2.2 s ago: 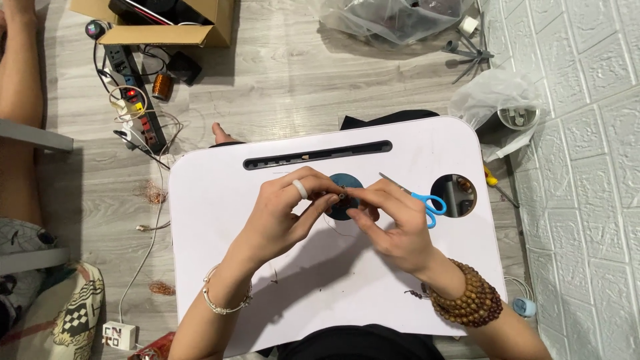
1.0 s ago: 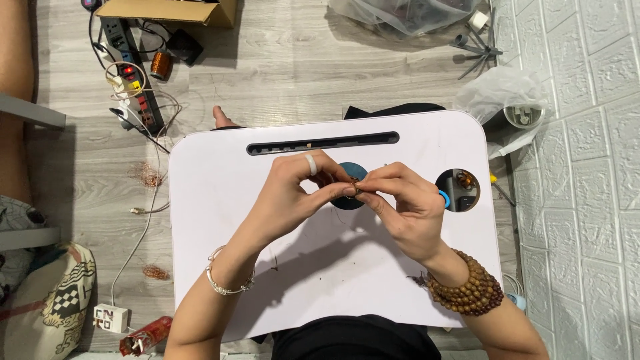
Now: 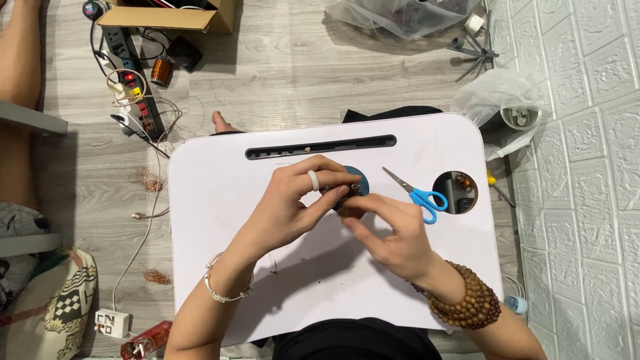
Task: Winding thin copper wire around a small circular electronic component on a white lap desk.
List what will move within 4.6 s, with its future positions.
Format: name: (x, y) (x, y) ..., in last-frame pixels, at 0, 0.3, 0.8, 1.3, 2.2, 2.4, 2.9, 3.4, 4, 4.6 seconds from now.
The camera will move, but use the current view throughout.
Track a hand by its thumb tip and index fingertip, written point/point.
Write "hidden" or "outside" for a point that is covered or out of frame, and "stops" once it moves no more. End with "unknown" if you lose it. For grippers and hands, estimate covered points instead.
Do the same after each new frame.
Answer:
thin copper wire strand: (344, 203) (348, 204) (375, 199) (366, 190) (359, 188) (358, 188) (351, 192) (350, 192) (350, 192) (381, 192)
left hand: (346, 189)/(359, 184) (350, 194)/(359, 184) (345, 188)/(360, 183) (352, 196)/(360, 188) (348, 193)/(355, 183) (348, 193)/(353, 181) (343, 189)/(352, 182) (343, 190)/(348, 186) (342, 187)/(353, 182) (335, 204)/(342, 188)
right hand: (341, 219)/(340, 205) (342, 216)/(341, 207) (387, 201)/(384, 205) (373, 199)/(370, 184) (365, 196)/(362, 185) (365, 193)/(361, 186) (361, 200)/(351, 194) (361, 201)/(351, 195) (363, 201)/(354, 193) (416, 195)/(414, 172)

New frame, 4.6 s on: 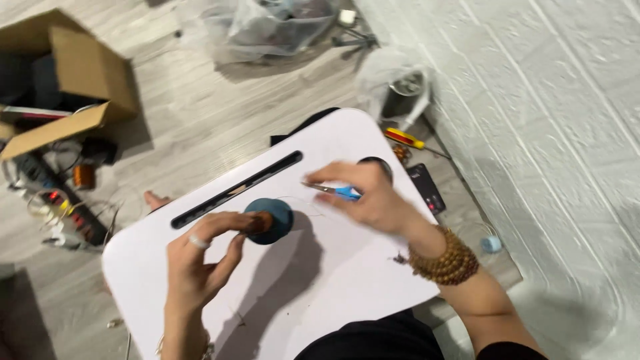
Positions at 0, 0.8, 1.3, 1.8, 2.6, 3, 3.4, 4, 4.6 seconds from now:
black smartphone: (426, 188) (421, 182) (426, 187) (478, 174) (341, 298) (372, 297) (365, 302) (356, 302) (356, 302)
right hand: (317, 202)/(306, 181) (426, 202)/(438, 176) (435, 178)/(431, 179) (501, 164)/(478, 155) (372, 272)/(357, 279) (410, 276)/(396, 278) (410, 289)/(403, 302) (415, 295)/(422, 304) (361, 241)/(349, 216)

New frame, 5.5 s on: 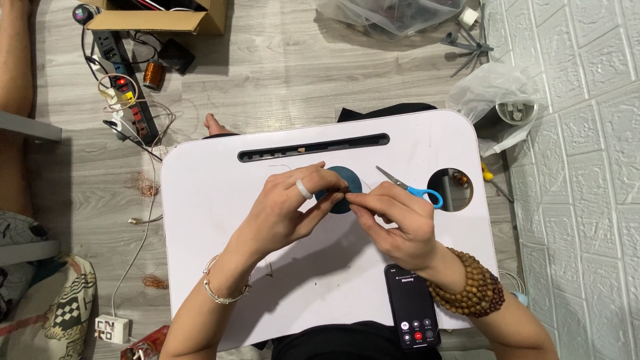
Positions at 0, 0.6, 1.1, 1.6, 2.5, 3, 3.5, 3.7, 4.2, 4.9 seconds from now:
thin copper wire strand: (348, 195) (351, 194) (351, 195) (355, 193) (351, 193) (351, 196) (362, 191) (362, 194) (364, 199) (359, 200)
right hand: (354, 201)/(347, 197) (358, 201)/(350, 197) (361, 204)/(352, 198) (364, 200)/(354, 196) (357, 202)/(349, 197) (358, 203)/(351, 197) (372, 194)/(364, 191) (373, 196)/(365, 195) (375, 205)/(368, 206) (368, 203)/(358, 203)

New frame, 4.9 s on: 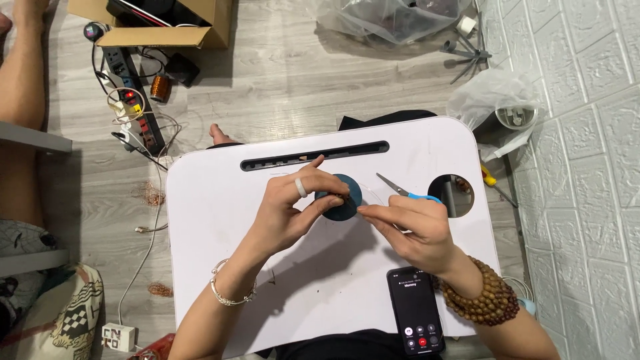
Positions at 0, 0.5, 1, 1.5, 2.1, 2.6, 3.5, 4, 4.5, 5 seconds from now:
right hand: (367, 211)/(357, 211) (364, 213)/(356, 210) (364, 220)/(355, 214) (362, 223)/(352, 218) (366, 218)/(356, 215) (365, 219)/(357, 215) (366, 217)/(355, 213) (367, 213)/(357, 209) (357, 216)/(355, 203) (358, 208)/(349, 202)

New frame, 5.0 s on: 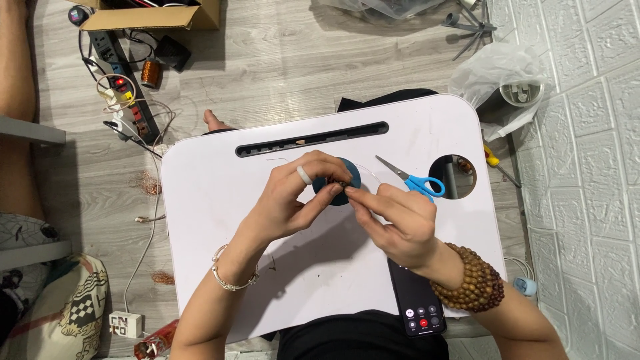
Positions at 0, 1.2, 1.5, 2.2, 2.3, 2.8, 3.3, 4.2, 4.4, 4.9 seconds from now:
right hand: (355, 194)/(345, 189) (354, 195)/(346, 189) (356, 196)/(346, 190) (352, 206)/(342, 198) (350, 209)/(338, 194) (354, 206)/(341, 190) stops

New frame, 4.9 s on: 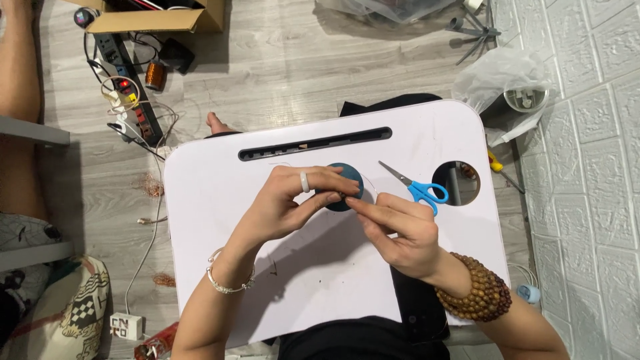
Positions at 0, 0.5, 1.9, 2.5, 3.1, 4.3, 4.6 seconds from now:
thin copper wire strand: (362, 191) (362, 190) (362, 182) (394, 159) (350, 191) (335, 181) (320, 167)
left hand: (340, 192)/(355, 188) (343, 197)/(347, 191) (345, 200)/(348, 183) (344, 206)/(343, 177) (341, 189)/(345, 188) (312, 171)/(325, 181) (230, 155)/(235, 160)
right hand: (360, 212)/(346, 200) (361, 213)/(349, 201) (368, 198)/(356, 189) (421, 159)/(415, 159) (362, 192)/(351, 192) (355, 176)/(346, 187) (396, 154)/(387, 164)

